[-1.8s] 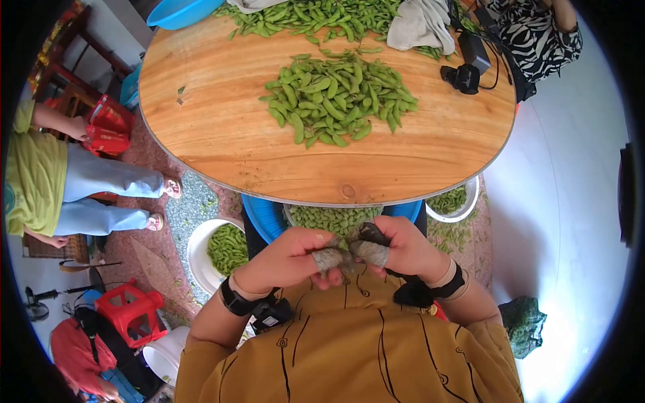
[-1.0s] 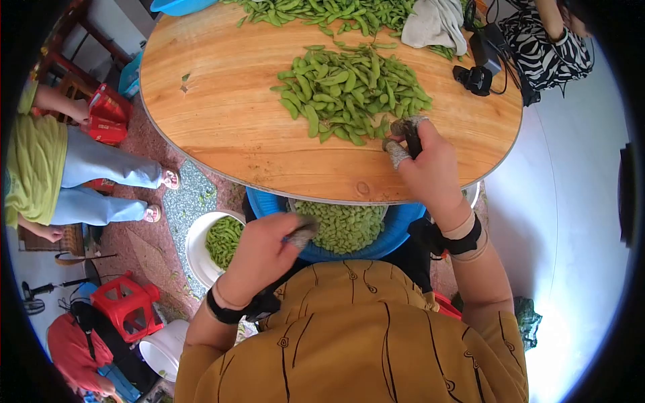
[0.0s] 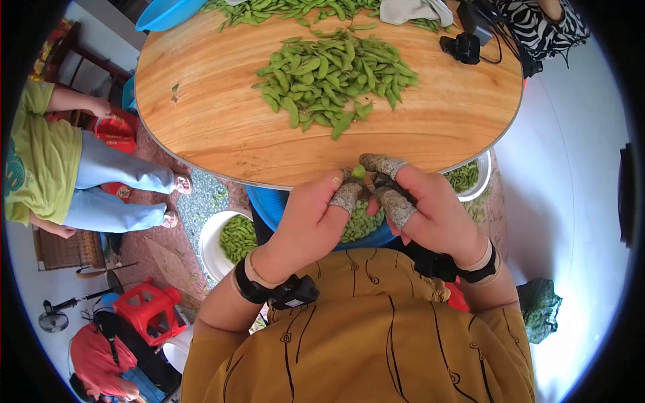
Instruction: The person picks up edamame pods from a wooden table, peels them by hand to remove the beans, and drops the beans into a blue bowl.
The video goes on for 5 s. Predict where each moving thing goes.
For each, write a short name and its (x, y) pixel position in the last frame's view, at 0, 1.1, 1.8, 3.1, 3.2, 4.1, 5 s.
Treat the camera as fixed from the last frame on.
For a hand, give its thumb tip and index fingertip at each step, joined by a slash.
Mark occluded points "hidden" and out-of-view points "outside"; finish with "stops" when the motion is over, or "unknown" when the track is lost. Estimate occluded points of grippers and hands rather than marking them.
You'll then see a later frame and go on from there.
green edamame pod: (358, 171) (357, 203) (354, 209) (349, 223) (349, 224) (318, 218) hidden
left hand: (340, 197)/(360, 192) (327, 212)/(336, 199) (344, 224)/(349, 206) (328, 236)/(338, 231) (333, 238)/(341, 232) (303, 236)/(317, 229) (343, 190)/(359, 176)
right hand: (391, 196)/(368, 168) (377, 213)/(363, 213) (379, 217)/(361, 215) (365, 235)/(375, 218) (362, 235)/(372, 219) (375, 222)/(379, 210) (377, 191)/(379, 177)

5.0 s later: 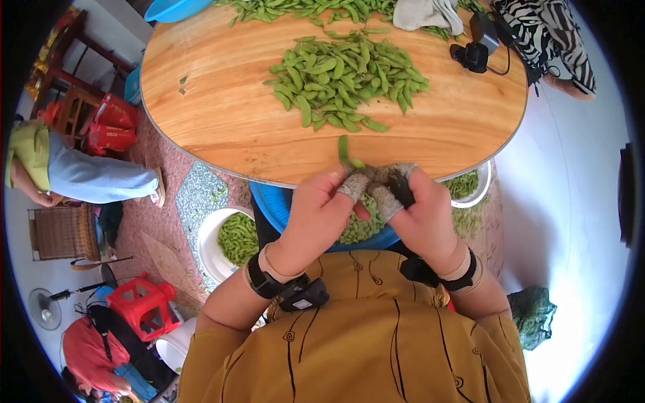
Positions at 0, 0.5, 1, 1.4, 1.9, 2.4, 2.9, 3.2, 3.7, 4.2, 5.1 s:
green edamame pod: (357, 164) (369, 177) (372, 198) (361, 200) (360, 245) (351, 230) (353, 248) (344, 241) hidden hidden hidden
long green edamame pod: (344, 150) (344, 150) (344, 150) (344, 150) (344, 150) (344, 150) (344, 150) (344, 150) (335, 142) (350, 212) (356, 211)
left hand: (354, 191)/(371, 178) (350, 204)/(372, 195) (366, 218)/(368, 208) (347, 227)/(353, 221) (338, 261)/(353, 265) (330, 236)/(329, 236) (336, 273)/(347, 270) (325, 255)/(331, 255) (254, 241)/(245, 240) (337, 204)/(362, 220) (338, 208)/(354, 208)
right hand: (388, 193)/(390, 180) (397, 214)/(378, 182) (391, 212)/(369, 201) (393, 225)/(373, 212) (379, 254)/(379, 236) (375, 233)/(383, 225) (365, 265)/(370, 247) (362, 246)/(366, 229) (338, 144)/(351, 136) (363, 200)/(361, 197) (378, 222)/(367, 202)

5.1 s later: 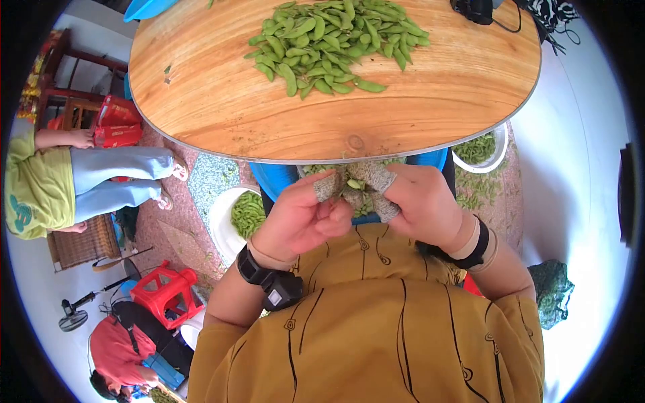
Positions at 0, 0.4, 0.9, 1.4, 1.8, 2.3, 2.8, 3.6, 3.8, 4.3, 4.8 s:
long green edamame pod: (355, 184) (328, 195) hidden hidden hidden hidden hidden hidden hidden hidden hidden
green edamame pod: (370, 87) (370, 87) (367, 87) (349, 143) (361, 154) (366, 172) (358, 166) (347, 195) (354, 195) (337, 187) hidden
left hand: (333, 183)/(350, 182) (331, 198)/(337, 193) (283, 212)/(280, 198) (332, 176)/(354, 152) (335, 181)/(353, 173) (361, 194)/(368, 176) (341, 196)/(354, 190) (324, 204)/(331, 199) (343, 217)/(347, 218) (318, 207)/(326, 206) (249, 238)/(240, 230)
right hand: (379, 197)/(364, 174) (391, 180)/(396, 163) (387, 101)/(393, 83) (392, 180)/(383, 147) (389, 190)/(376, 153) (389, 183)/(368, 177) (387, 189)/(376, 170) (370, 203)/(369, 187) (367, 210)/(361, 195) (349, 186)/(346, 173) (359, 97)/(373, 89)

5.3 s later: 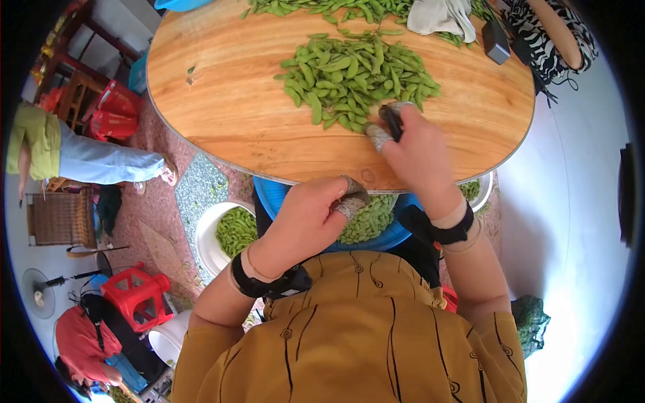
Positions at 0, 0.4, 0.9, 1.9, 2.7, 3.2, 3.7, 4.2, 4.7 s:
green edamame pod: (367, 129) (365, 136) (374, 141) (383, 193) (373, 204) (346, 220) (352, 233) (254, 227) hidden
short green edamame pod: hidden hidden hidden (353, 157) (353, 157) (353, 157) (353, 157) (353, 157) (343, 195)
left hand: (339, 205)/(354, 195) (354, 182)/(369, 175) (364, 168)/(379, 158) (357, 210)/(365, 203) (352, 215)/(362, 221) (326, 226)/(334, 230) (333, 251)/(343, 244) (251, 240)/(244, 237) (334, 236)/(326, 213)
right hand: (385, 130)/(395, 120) (388, 158)/(396, 136) (412, 173)/(417, 147) (405, 209)/(383, 188) (391, 227)/(383, 222) (380, 232)/(384, 219) (365, 235)/(369, 223) (361, 206)/(358, 185) (362, 215)/(361, 195)

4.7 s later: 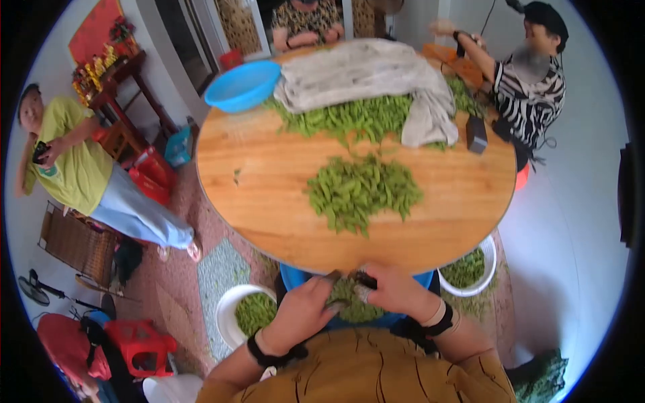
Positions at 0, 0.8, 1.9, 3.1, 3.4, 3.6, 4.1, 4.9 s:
short green edamame pod: (348, 277) (360, 276) (365, 284) hidden hidden hidden hidden hidden
green edamame pod: (364, 231) (364, 231) (364, 231) (371, 271) (367, 269) (364, 265) (370, 274) (372, 284)
left hand: (339, 303)/(334, 287) (354, 287)/(359, 281) (352, 286)/(359, 285) (346, 281)/(357, 263) (360, 285)/(366, 276) (357, 282)/(366, 273) (353, 289)/(368, 276) (364, 294)/(376, 286)
right hand: (360, 290)/(360, 277) (382, 293)/(374, 277) (370, 296)/(371, 282) (381, 277)/(380, 266) (391, 283)/(382, 259) (395, 284)/(383, 264) (394, 293)/(376, 271) (388, 287)/(375, 288)

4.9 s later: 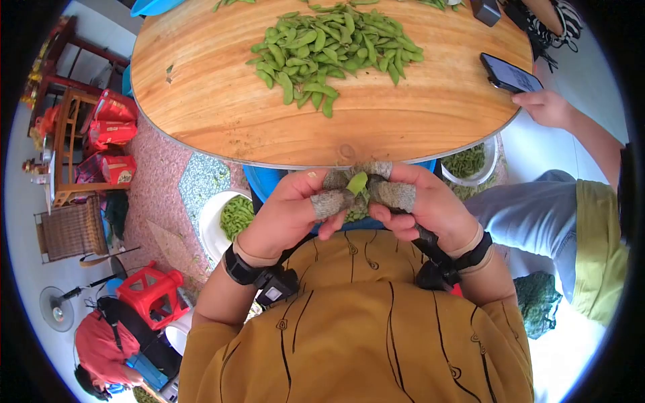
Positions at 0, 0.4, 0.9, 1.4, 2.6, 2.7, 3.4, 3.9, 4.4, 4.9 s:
green edamame pod: (357, 182) (351, 177) (358, 202) (345, 209) hidden hidden hidden hidden hidden hidden
green edamame pod: hidden hidden hidden hidden (337, 129) (330, 113) (358, 151) (364, 193) (359, 182) (359, 200)
left hand: (345, 201)/(362, 185) (330, 192)/(334, 183) (329, 221)/(351, 219) (330, 222)/(336, 216) (317, 139)/(327, 122) (319, 132)/(328, 118) (345, 181)/(361, 167) (353, 216)/(360, 199) (341, 201)/(340, 192) (333, 215)/(352, 205)
right hand: (381, 188)/(361, 190) (374, 192)/(362, 193) (376, 200)/(379, 181) (357, 213)/(362, 205) (362, 120)/(366, 113) (372, 113)/(369, 114) (391, 186)/(372, 141) (391, 197)/(358, 183) (389, 207)/(365, 197) (375, 204)/(377, 189)

